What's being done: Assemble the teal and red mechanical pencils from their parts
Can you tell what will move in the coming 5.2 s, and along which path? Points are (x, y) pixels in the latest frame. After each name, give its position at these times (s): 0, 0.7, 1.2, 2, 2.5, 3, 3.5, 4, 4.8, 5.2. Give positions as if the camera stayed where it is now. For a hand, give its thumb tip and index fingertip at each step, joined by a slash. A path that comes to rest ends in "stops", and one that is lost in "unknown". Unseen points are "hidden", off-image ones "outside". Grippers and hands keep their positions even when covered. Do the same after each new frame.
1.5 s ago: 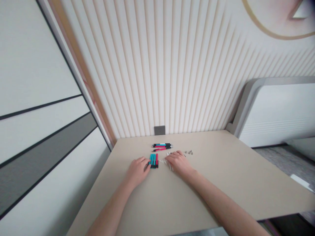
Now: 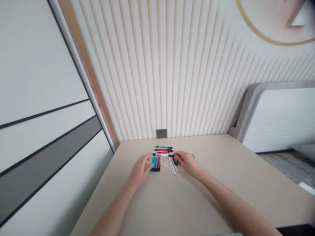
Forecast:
white pencil barrel: (162, 155) (163, 164) (164, 165) (163, 163) (162, 162) (161, 162) (162, 163) (166, 168) stops
black pencil grip: (171, 155) (173, 164) (174, 163) (172, 161) (171, 160) (171, 160) (172, 162) (174, 169) stops
silver pencil tip: hidden hidden hidden (178, 161) (181, 155) (198, 155) (197, 157) stops
left hand: (151, 164)/(151, 154) (156, 166)/(157, 164) (157, 168)/(158, 167) (155, 165)/(157, 164) (155, 165)/(156, 165) (154, 165)/(156, 164) (155, 166)/(157, 165) (157, 169)/(160, 167) stops
right hand: (176, 155)/(173, 156) (177, 163)/(178, 172) (179, 161)/(180, 169) (178, 163)/(176, 161) (183, 157)/(180, 156) (199, 156)/(196, 153) (195, 154)/(193, 152) (175, 168)/(174, 173) (175, 168)/(172, 164) (175, 169)/(174, 167)

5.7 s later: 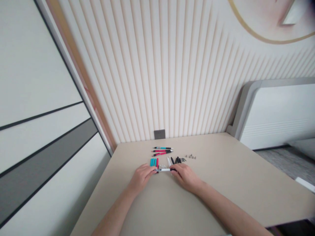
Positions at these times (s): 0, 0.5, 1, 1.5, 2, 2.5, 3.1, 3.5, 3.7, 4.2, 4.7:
white pencil barrel: (163, 170) (163, 171) (160, 170) (153, 163) (160, 176) (158, 167) (155, 159) (154, 161) (152, 162) (153, 164) (145, 162)
black pencil grip: (172, 170) (173, 170) (171, 176) (170, 183) stops
thin white refill tube: hidden hidden (169, 171) (163, 183) stops
left hand: (155, 172)/(158, 171) (156, 173)/(158, 172) (153, 171)/(154, 172) (146, 165)/(147, 167) (153, 173)/(153, 178) (151, 167)/(152, 169) (149, 166)/(152, 162) (152, 167)/(153, 163) (149, 166)/(150, 163) (150, 167)/(151, 165) (144, 167)/(144, 167)
right hand: (173, 173)/(171, 170) (172, 172)/(170, 171) (174, 174)/(170, 172) (171, 184)/(169, 184) (168, 182)/(165, 175) (172, 172)/(170, 173) (175, 168)/(172, 168) (167, 170)/(163, 169) (171, 170)/(168, 169) (170, 180)/(168, 174) (171, 185)/(170, 184)

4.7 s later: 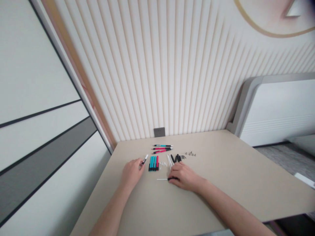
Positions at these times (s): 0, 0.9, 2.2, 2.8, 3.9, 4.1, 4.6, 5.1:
black pencil grip: (170, 179) (170, 178) (176, 170) hidden (172, 179) stops
thin white refill tube: (163, 179) (163, 178) (163, 168) (167, 168) (175, 154) (175, 156) (173, 162) (172, 163)
left hand: (143, 164)/(144, 164) (145, 166)/(147, 166) (152, 168)/(154, 170) (160, 173)/(161, 176) (147, 167)/(149, 165) (148, 168)/(150, 166) (154, 167)/(156, 165) (167, 184)/(169, 180)
right hand: (170, 181)/(170, 181) (171, 180)/(170, 180) (173, 172)/(171, 171) (169, 180)/(166, 176) (176, 162)/(175, 163) (177, 163)/(175, 163) (175, 165)/(174, 165) (175, 165)/(173, 166)

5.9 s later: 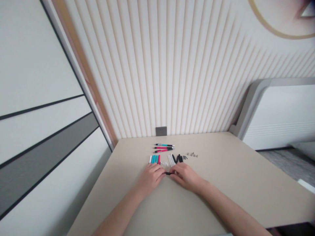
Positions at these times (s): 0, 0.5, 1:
right hand: (172, 177)/(171, 175) (173, 173)/(168, 171) (175, 170)/(171, 168)

